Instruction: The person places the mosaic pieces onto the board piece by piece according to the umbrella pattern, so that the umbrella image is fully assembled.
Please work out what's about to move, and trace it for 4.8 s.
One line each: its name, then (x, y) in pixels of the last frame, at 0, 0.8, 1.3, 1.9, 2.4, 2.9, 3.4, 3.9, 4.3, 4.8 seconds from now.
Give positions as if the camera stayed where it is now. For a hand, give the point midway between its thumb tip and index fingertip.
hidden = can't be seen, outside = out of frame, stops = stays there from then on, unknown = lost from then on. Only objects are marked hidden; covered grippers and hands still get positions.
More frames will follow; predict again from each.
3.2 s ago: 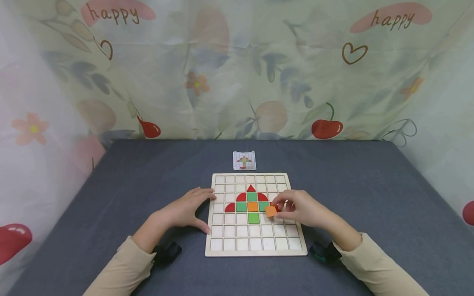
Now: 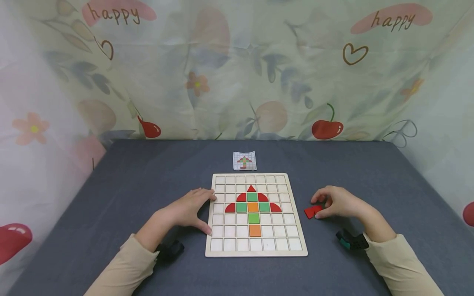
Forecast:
red quarter-circle tile: (318, 210) (318, 202) (306, 201) (290, 207) (278, 216) (271, 223) (262, 236) (257, 243) stops
right hand: (310, 208) (310, 203) (298, 201) (285, 208) (274, 216) (267, 224) (258, 234) (253, 240) (252, 241) (255, 235)

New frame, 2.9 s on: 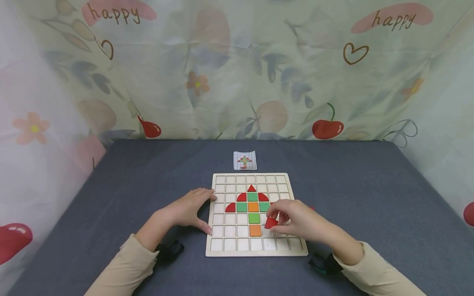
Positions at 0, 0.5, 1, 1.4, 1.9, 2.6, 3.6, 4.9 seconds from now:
red quarter-circle tile: (271, 223) (263, 236) (257, 243) stops
red quarter-circle tile: (310, 212) (310, 212) (310, 212) (310, 212) (310, 212) hidden (304, 202) (275, 211)
right hand: (268, 223) (259, 234) (253, 240) (253, 240) (256, 234) (300, 207) (298, 203) (273, 206)

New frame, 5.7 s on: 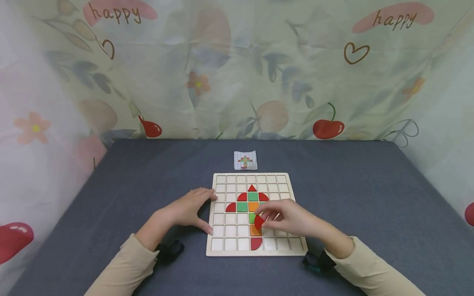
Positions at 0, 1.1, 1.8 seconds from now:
red quarter-circle tile: (259, 223) (245, 239) (244, 243)
right hand: (258, 219) (243, 234) (242, 237)

